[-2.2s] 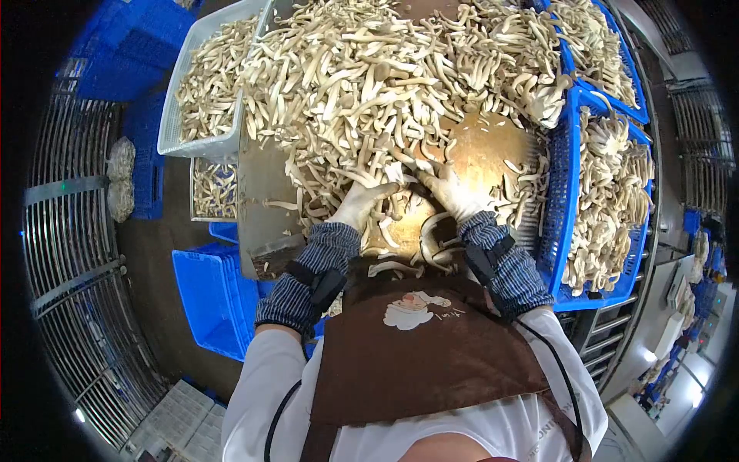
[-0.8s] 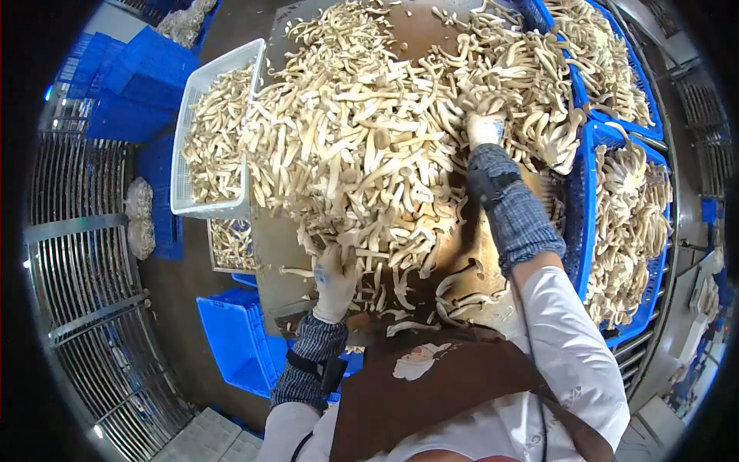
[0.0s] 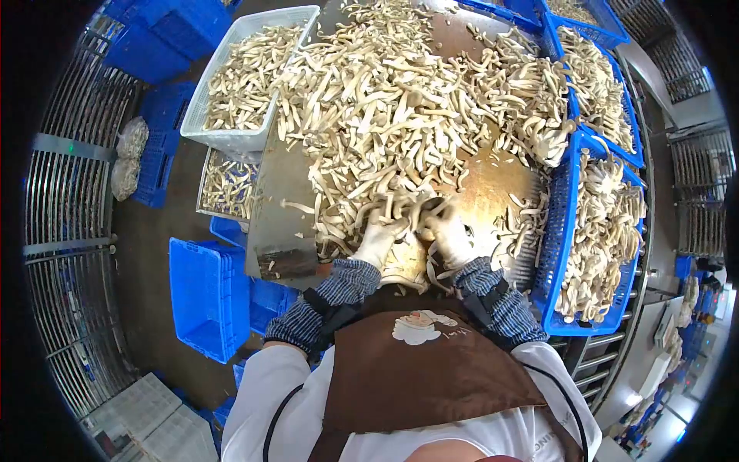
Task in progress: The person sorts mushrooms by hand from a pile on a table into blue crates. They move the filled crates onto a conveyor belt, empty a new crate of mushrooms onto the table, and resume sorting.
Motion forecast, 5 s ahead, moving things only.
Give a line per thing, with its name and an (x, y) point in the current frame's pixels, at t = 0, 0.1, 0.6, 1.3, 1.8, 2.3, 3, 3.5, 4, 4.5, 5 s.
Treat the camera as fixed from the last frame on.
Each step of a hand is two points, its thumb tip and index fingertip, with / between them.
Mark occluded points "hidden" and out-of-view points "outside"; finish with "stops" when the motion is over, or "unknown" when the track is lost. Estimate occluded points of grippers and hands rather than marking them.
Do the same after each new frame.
blue crate of mushrooms: hidden hidden hidden hidden hidden (606, 432) (606, 432) (606, 432) (606, 432) (606, 432) (641, 391)
cluster of mushrooms: (548, 141) (548, 141) (548, 141) (548, 141) (548, 141) (556, 139) (502, 198) hidden hidden hidden hidden
left hand: (406, 220)/(397, 205) (404, 221)/(394, 202) (407, 202)/(408, 190) (395, 206)/(389, 194) (380, 185)/(369, 173) (421, 220)/(420, 200) (491, 178)/(492, 174) (461, 212)/(454, 205) (419, 204)/(423, 193) (431, 198)/(425, 188) (385, 187)/(381, 164)
right hand: (428, 215)/(431, 206) (419, 222)/(423, 207) (414, 186)/(419, 177) (455, 157)/(461, 152) (465, 194)/(467, 185) (556, 139)/(563, 155) (494, 206)/(522, 197) (464, 217)/(476, 201) (440, 189)/(443, 187) (468, 216)/(469, 211) (624, 341)/(624, 339)

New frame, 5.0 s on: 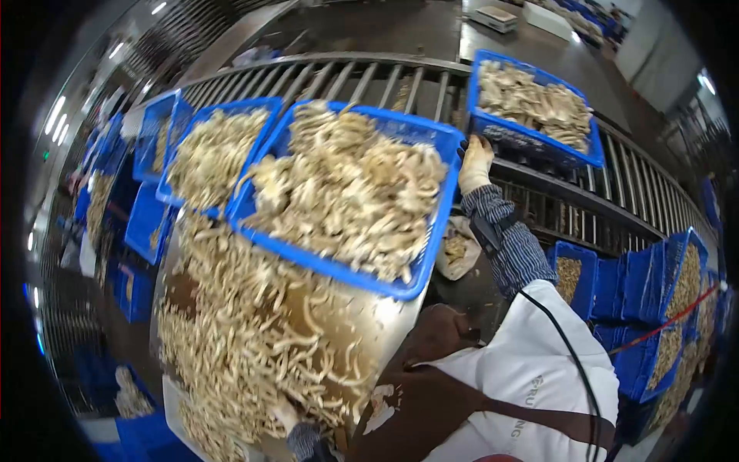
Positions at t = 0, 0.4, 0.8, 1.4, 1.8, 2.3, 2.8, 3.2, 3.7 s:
blue crate of mushrooms: (535, 107) (508, 81) (522, 89) (582, 150) (604, 173) (599, 140) (556, 99) (508, 96) (433, 100)
left hand: (284, 396)/(268, 393) (328, 313)/(300, 294) (438, 273)/(446, 251) (441, 269)/(444, 250) (466, 236)/(469, 218) (475, 236)/(477, 203) (460, 246)/(455, 213) (422, 302)/(407, 282) (318, 358)/(297, 351)
right hand: (467, 133)/(466, 131) (469, 114)/(462, 115) (502, 133)/(497, 135) (582, 200)/(575, 206) (596, 225)/(591, 227) (580, 195)/(573, 195) (521, 139)/(514, 138) (475, 139)/(470, 142) (471, 141)/(463, 137)

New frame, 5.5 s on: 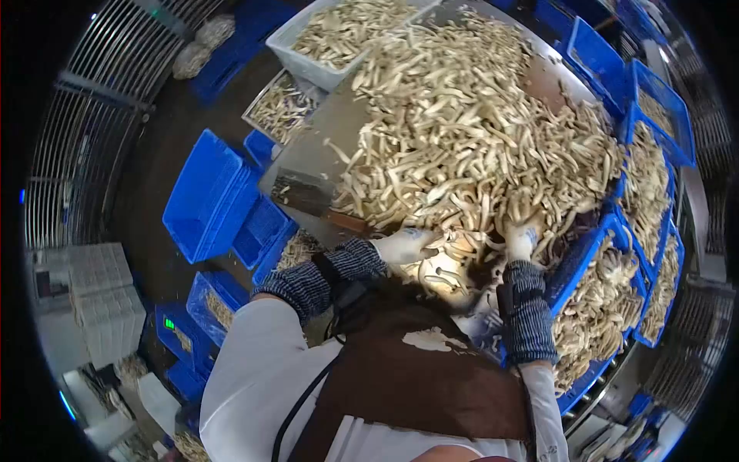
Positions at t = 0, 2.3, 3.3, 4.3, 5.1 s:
left hand: (438, 253)/(444, 242) (489, 219)/(483, 203) (460, 230)/(457, 208) (464, 232)/(464, 215) (474, 223)/(460, 205)
right hand: (505, 219)/(531, 207) (492, 217)/(510, 206) (484, 240)/(489, 232) (482, 225)/(496, 221) (497, 234)/(492, 236)

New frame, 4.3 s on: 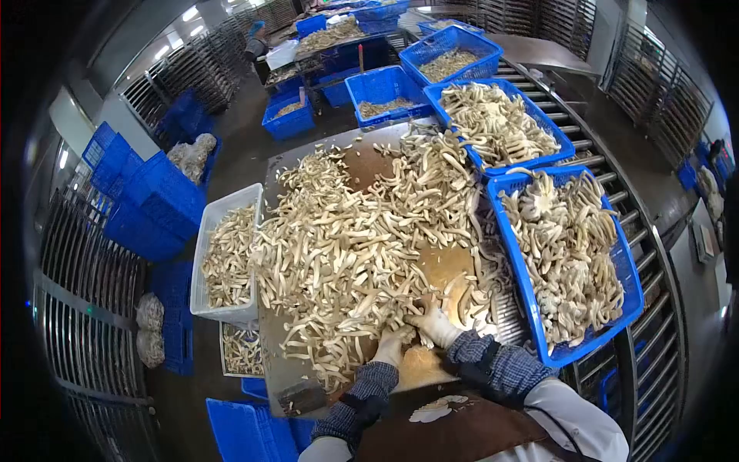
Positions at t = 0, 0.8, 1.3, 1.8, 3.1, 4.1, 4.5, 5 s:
blue crate of mushrooms: hidden (652, 434) (652, 434) (652, 434) (652, 434) (652, 434) (652, 434) (668, 254)
left hand: (410, 326)/(402, 316) (406, 317)/(392, 313) (395, 312)/(384, 313) (398, 314)/(386, 297) (438, 192)/(418, 193) (359, 276)/(356, 261) (367, 322)/(371, 295) (370, 297)/(350, 285)
right hand: (411, 313)/(420, 297) (423, 308)/(422, 312) (417, 309)/(418, 306) (409, 309)/(416, 307) (458, 194)/(456, 199) (445, 272)/(454, 263) (542, 277)/(544, 260) (652, 305)/(657, 301)

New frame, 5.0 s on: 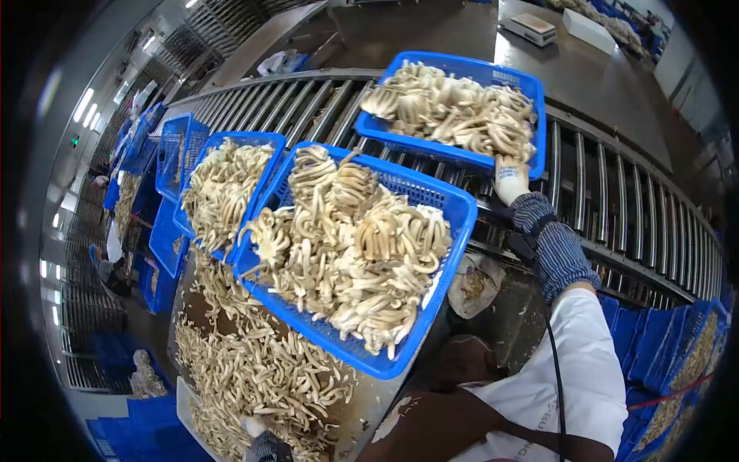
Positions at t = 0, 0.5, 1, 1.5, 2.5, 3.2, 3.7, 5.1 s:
blue crate of mushrooms: (456, 112) (442, 133) (512, 159) (567, 197) (569, 204) (593, 216) (584, 236) (184, 368)
single long mushroom: hidden hidden hidden hidden hidden (504, 236) hidden (119, 365)
left hand: (258, 410)/(246, 411) (283, 411)/(273, 408) (283, 392)/(268, 390) (264, 380)/(254, 369) (263, 345)/(262, 342) (519, 238)/(515, 239) (541, 238)/(544, 240) (131, 363)/(138, 368)
right hand: (496, 172)/(500, 160) (498, 190)/(492, 179) (545, 242)/(547, 224) (570, 282)/(579, 261) (563, 295)/(572, 273) (644, 205)/(651, 203) (648, 235)/(646, 241) (251, 367)/(252, 368)

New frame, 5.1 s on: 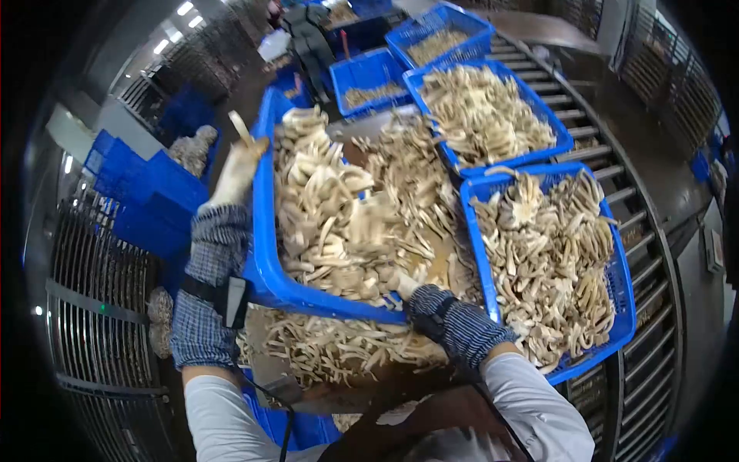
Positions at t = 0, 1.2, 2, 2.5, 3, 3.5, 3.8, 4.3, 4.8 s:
blue crate of mushrooms: (329, 214) (404, 189) (591, 424) (562, 409) (594, 370) (594, 370) (594, 370) hidden hidden
single long mushroom: (240, 127) hidden (581, 406) (574, 413) (565, 392) hidden hidden hidden hidden
left hand: (263, 141)/(264, 154) (308, 242)/(323, 236) (561, 401)/(573, 404) (584, 406)/(590, 404) (564, 388)/(568, 383) (408, 437)/(400, 429) (355, 441)/(350, 437) (335, 436)/(340, 431) (319, 345)/(317, 336)
right hand: (380, 272)/(373, 272) (520, 217)/(517, 208) outside (561, 424)/(562, 410) (593, 399)/(594, 394) (552, 401)/(544, 402) (460, 416)/(455, 413) (344, 334)/(344, 316) (326, 332)/(325, 312)

